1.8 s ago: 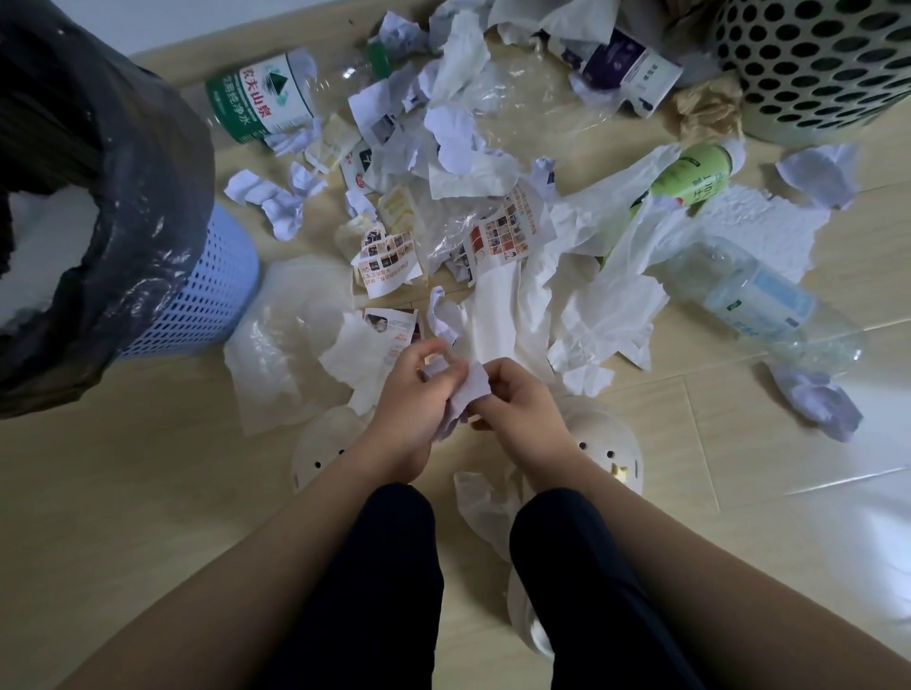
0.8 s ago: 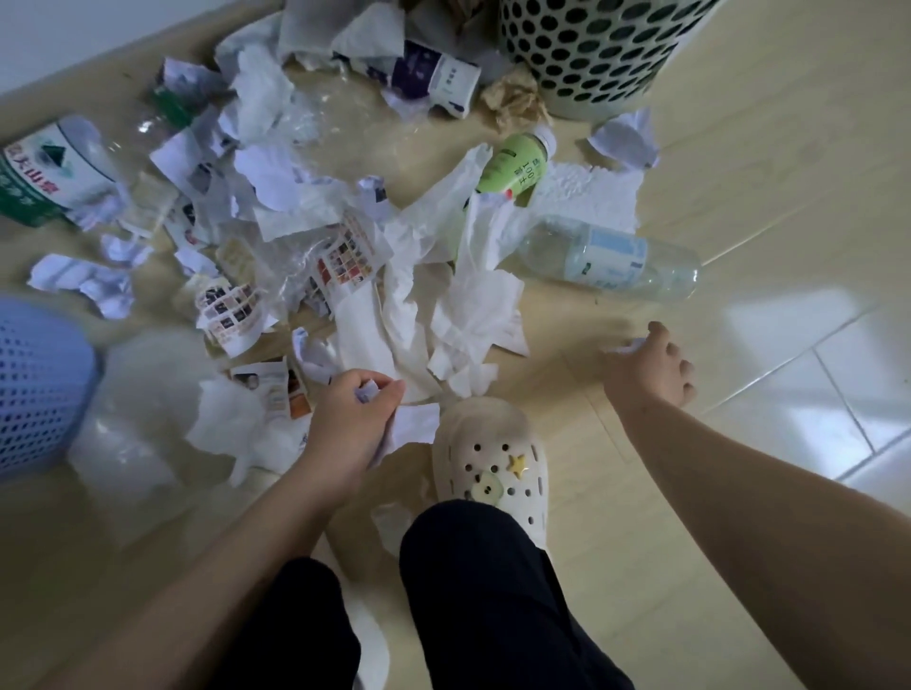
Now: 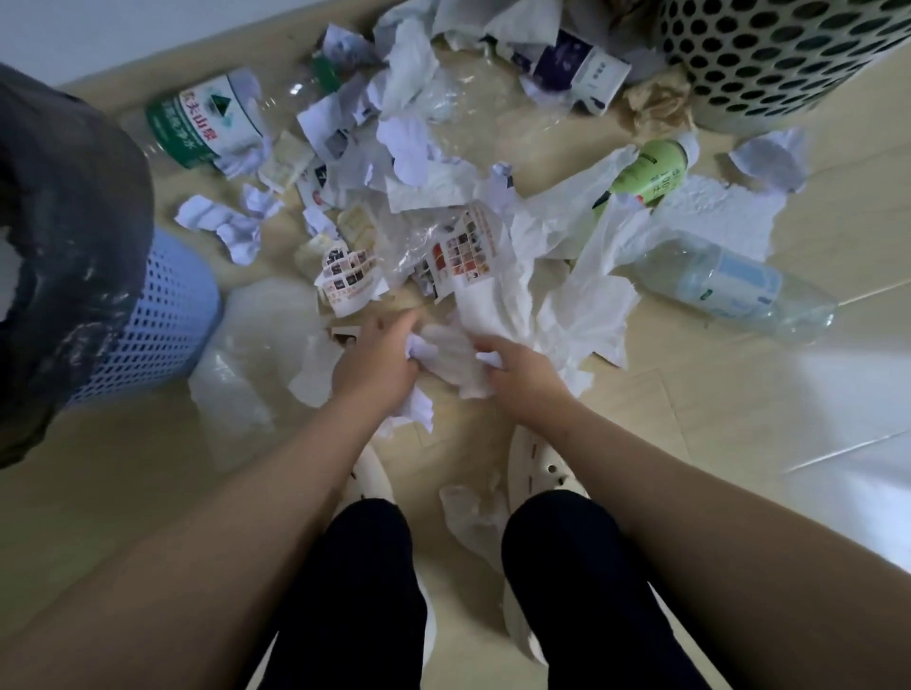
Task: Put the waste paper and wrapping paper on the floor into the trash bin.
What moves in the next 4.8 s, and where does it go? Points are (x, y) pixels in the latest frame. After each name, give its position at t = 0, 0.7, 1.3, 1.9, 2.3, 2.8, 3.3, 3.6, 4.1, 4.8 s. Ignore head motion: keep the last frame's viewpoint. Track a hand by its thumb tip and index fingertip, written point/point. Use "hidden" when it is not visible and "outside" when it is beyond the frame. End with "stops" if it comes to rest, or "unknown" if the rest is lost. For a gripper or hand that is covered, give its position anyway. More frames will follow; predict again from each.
lavender paper scraps: (413, 398) (346, 312) outside outside stops
crumpled lavender paper: (491, 360) (351, 333) outside (13, 320) stops
crumpled white tissue: (316, 370) (316, 370) (316, 370) (316, 370) (374, 393) (259, 345) (354, 370) (350, 346) (389, 359) (374, 309)
left hand: (407, 351)/(418, 311) (266, 200)/(275, 240) outside (38, 219)/(18, 198) (348, 382)/(341, 337) (228, 327)/(180, 305) (324, 374)/(313, 364) (327, 342)/(330, 322) (383, 370)/(389, 345) (347, 311)/(353, 297)
right hand: (488, 365)/(464, 334) (319, 244)/(313, 238) outside (297, 214)/(275, 215) (392, 367)/(393, 345) (434, 337)/(434, 309) (466, 368)/(470, 362) (374, 242)/(378, 246) (431, 355)/(401, 344) (493, 228)/(483, 215)

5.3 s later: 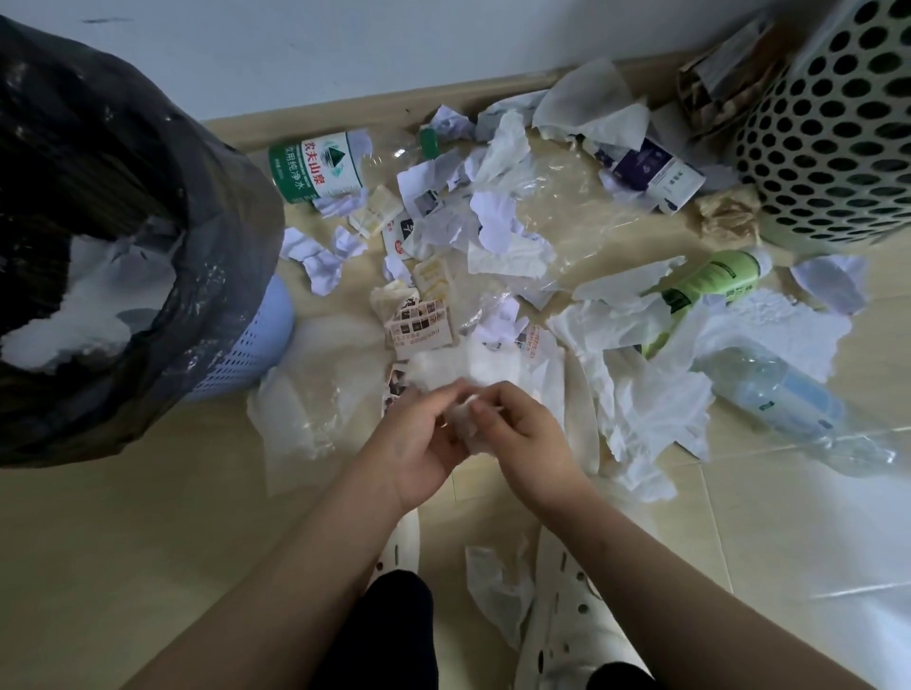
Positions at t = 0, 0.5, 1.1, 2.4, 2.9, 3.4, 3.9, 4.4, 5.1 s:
crumpled white tissue: (463, 384) (422, 413) (430, 365) outside (129, 226) (124, 248) stops
long white tissue: (548, 381) (539, 412) (477, 350) (8, 156) (162, 243) (148, 292) stops
printed leaflet strip with orange pictures: (397, 384) (397, 384) (397, 384) (397, 384) (397, 384) (415, 414) (424, 416) (439, 371) (328, 340)
leaflet scrap with red picture grid: (530, 341) (530, 341) (530, 341) (530, 341) (530, 341) (530, 341) (530, 341) (514, 335) (366, 351)
left hand: (468, 381)/(484, 381) (406, 418)/(400, 416) (433, 381)/(441, 358) outside (101, 237)/(101, 194) (405, 401)/(422, 387) (424, 444)/(419, 375) (388, 361)/(391, 353) (335, 330)/(405, 333)
right hand: (465, 402)/(465, 422) (530, 452)/(536, 417) (474, 376)/(479, 374) (102, 239)/(77, 202) (230, 283)/(215, 259) (473, 402)/(471, 385) (474, 439)/(473, 400) (539, 351)/(538, 330) (388, 395)/(366, 371)

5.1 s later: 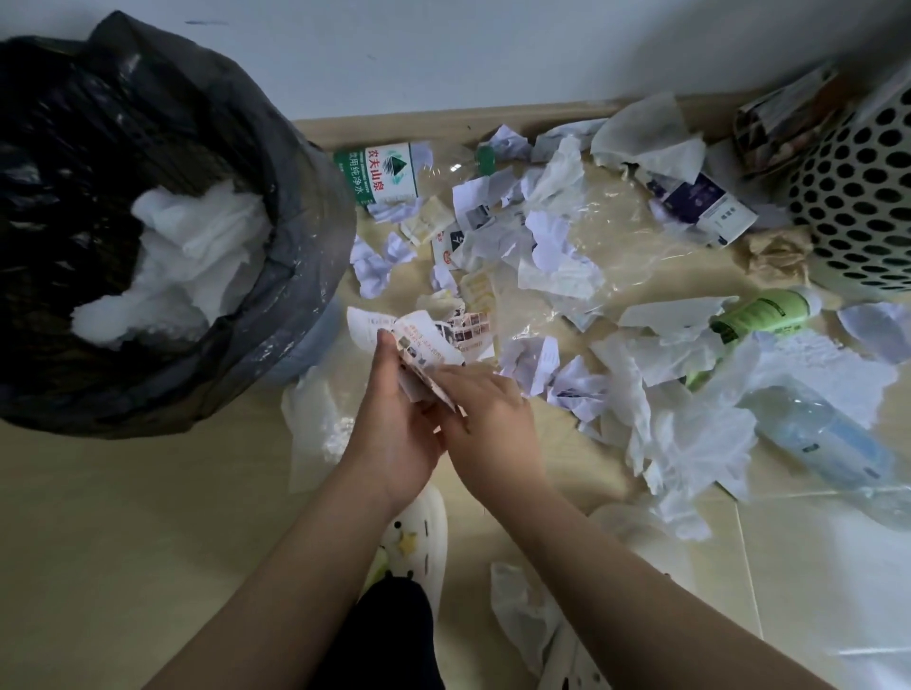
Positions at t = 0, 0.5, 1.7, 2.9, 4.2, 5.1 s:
printed leaflet strip with orange pictures: (391, 341) (356, 378) (376, 388) (404, 343) (225, 192) (97, 276)
leaflet scrap with red picture grid: (427, 356) (366, 388) (381, 404) (440, 440) (240, 216) (184, 227)
leaflet scrap with dark picture grid: (468, 334) (456, 335) (477, 343) (448, 394) hidden (174, 189)
left hand: (394, 332)/(460, 342) (386, 378)/(384, 384) (405, 394)/(405, 389) (447, 365)/(448, 364) (169, 168)/(221, 176) (445, 335)/(464, 301)
right hand: (442, 401)/(416, 376) (472, 369)/(466, 337) (491, 383)/(476, 356) (457, 383)/(450, 386) (462, 329)/(456, 317) (486, 387)/(461, 345)

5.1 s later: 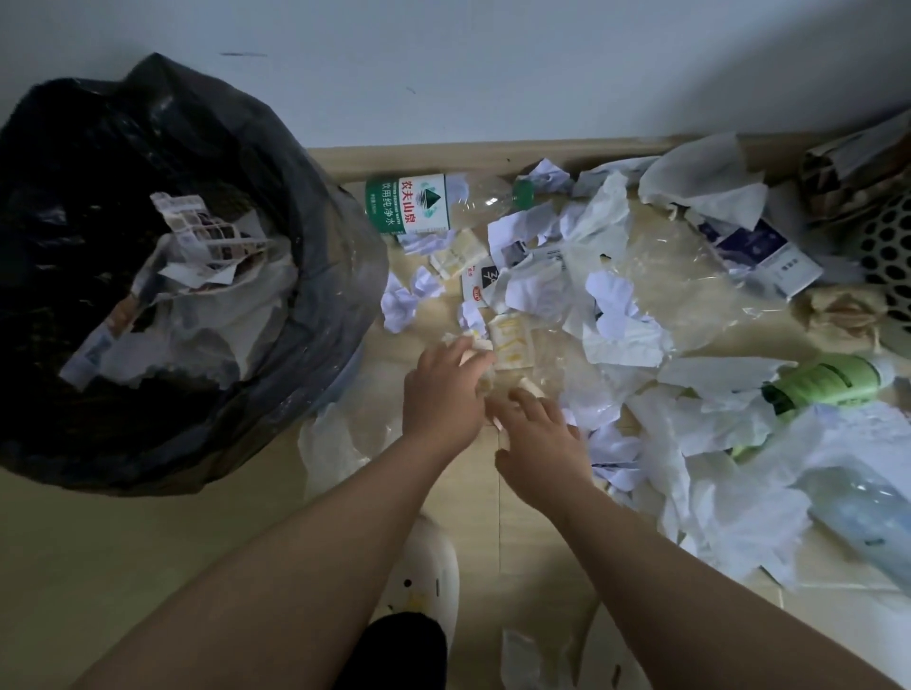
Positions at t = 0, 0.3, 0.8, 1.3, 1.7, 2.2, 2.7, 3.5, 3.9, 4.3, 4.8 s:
yellow and white snack wrapper: (470, 346) (455, 380) (466, 400) (459, 427) (457, 439) (472, 470) (463, 498) (471, 516) stops
yellow and white snack wrapper: (524, 390) (531, 415) (544, 461) (458, 450) (467, 414) (462, 418) (462, 418) (459, 419) (470, 467) stops
yellow and white snack wrapper: (511, 340) (511, 340) (511, 340) (511, 340) (511, 340) (507, 359) (537, 447) (550, 486) (511, 475) stops
left hand: (470, 381)/(492, 344) (446, 458)/(466, 428) (466, 401)/(462, 407) (439, 421)/(469, 437) (440, 414)/(451, 419) (455, 450)/(451, 448) (448, 473)/(446, 471) (447, 422)/(445, 431) (449, 462)/(453, 474) (452, 369)/(465, 361) (449, 319)/(460, 262)
right hand: (510, 440)/(485, 391) (578, 513)/(554, 481) (563, 446)/(542, 431) (452, 454)/(462, 398) (524, 421)/(510, 392) (516, 434)/(493, 382) (555, 515)/(538, 457) (554, 480)/(565, 497) (530, 482)/(530, 470) (541, 417)/(550, 394) (536, 428)/(544, 395)

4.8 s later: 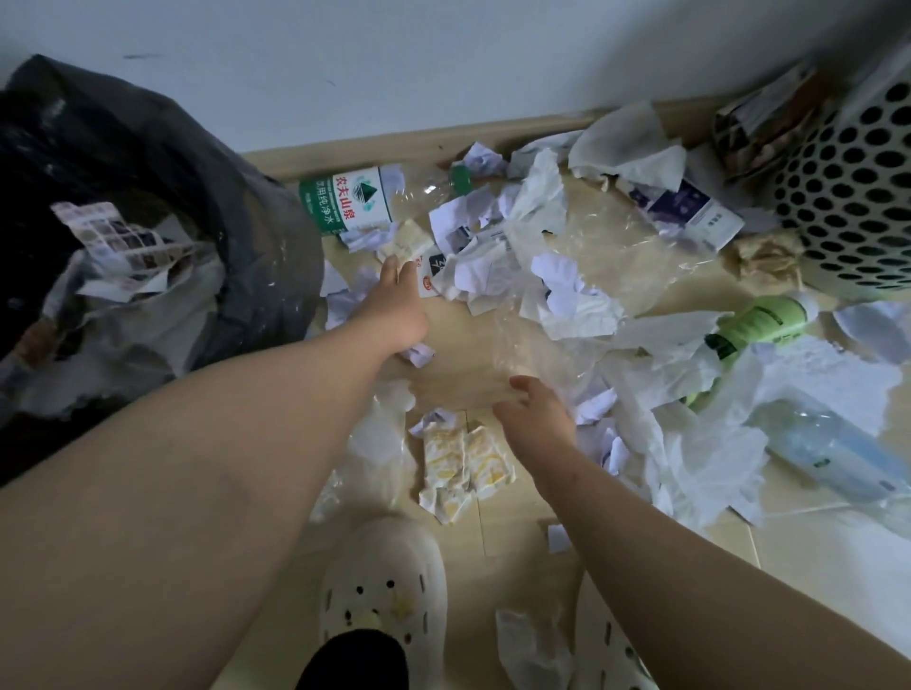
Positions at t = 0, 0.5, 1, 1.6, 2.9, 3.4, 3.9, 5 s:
yellow and white snack wrapper: (448, 498) (448, 498) (448, 498) (448, 498) (483, 489) (482, 472) (507, 451) (453, 415)
yellow and white snack wrapper: (444, 452) (444, 452) (444, 452) (444, 452) (479, 473) (482, 464) (510, 433) (439, 409)
yellow and white snack wrapper: (487, 460) (487, 460) (487, 460) (487, 460) (496, 473) (498, 452) (529, 409) (466, 374)
yellow and white snack wrapper: (406, 243) (401, 249) (390, 358) (448, 413) (473, 455) (458, 427) (508, 398) (400, 377)
left hand: (403, 311)/(407, 254) (398, 324)/(391, 274) (386, 370)/(389, 354) (430, 394)/(430, 394) (473, 471)/(467, 467) (464, 424)/(457, 429) (481, 417)/(486, 415) (401, 424)/(401, 411)
right hand: (502, 406)/(506, 373) (526, 434)/(528, 403) (531, 454)/(528, 431) (527, 445)/(525, 423) (494, 451)/(490, 452) (492, 432)/(489, 434) (506, 415)/(500, 407) (430, 396)/(418, 373)

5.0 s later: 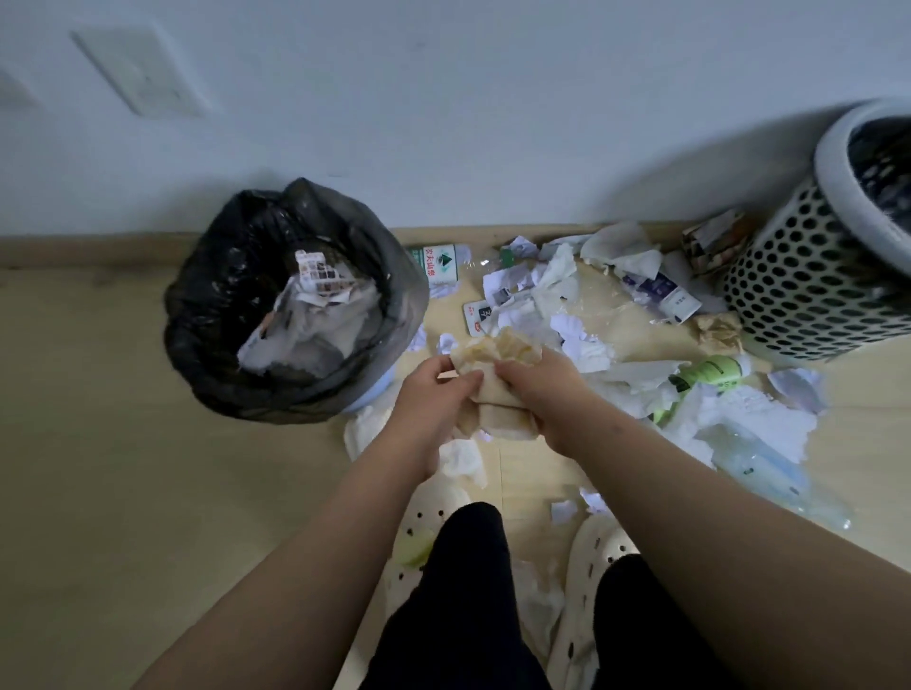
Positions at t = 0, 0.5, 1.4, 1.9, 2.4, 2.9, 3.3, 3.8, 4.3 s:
yellow and white snack wrapper: (498, 391) (348, 329) (313, 346) (313, 346) hidden hidden hidden hidden hidden
yellow and white snack wrapper: (495, 377) (309, 315) hidden hidden hidden hidden hidden hidden hidden
yellow and white snack wrapper: (512, 359) (342, 277) hidden hidden hidden hidden hidden hidden hidden
yellow and white snack wrapper: (477, 356) (274, 288) hidden hidden hidden hidden hidden hidden hidden
thin white tissue scrap: (537, 598) (537, 598) (537, 598) (537, 598) (537, 598) (526, 629) (559, 560) (558, 475) (544, 465)
large crumpled white tissue: (686, 424) (686, 424) (686, 424) (686, 424) (686, 424) (686, 424) (686, 424) (686, 424) (656, 442)
left hand: (480, 374)/(482, 365) (290, 306)/(286, 293) (400, 349)/(409, 345) (534, 446)/(551, 442) (536, 493)/(546, 491) (534, 490)/(553, 488) (533, 483)/(547, 481) (545, 473)/(551, 473) (527, 464)/(539, 456)
right hand: (494, 364)/(487, 354) (339, 320)/(319, 308) (465, 380)/(456, 377) (614, 457)/(599, 463) (563, 510)/(548, 498) (560, 676)/(527, 644) (560, 551)/(550, 550) (567, 465)/(567, 466) (639, 481)/(640, 458)

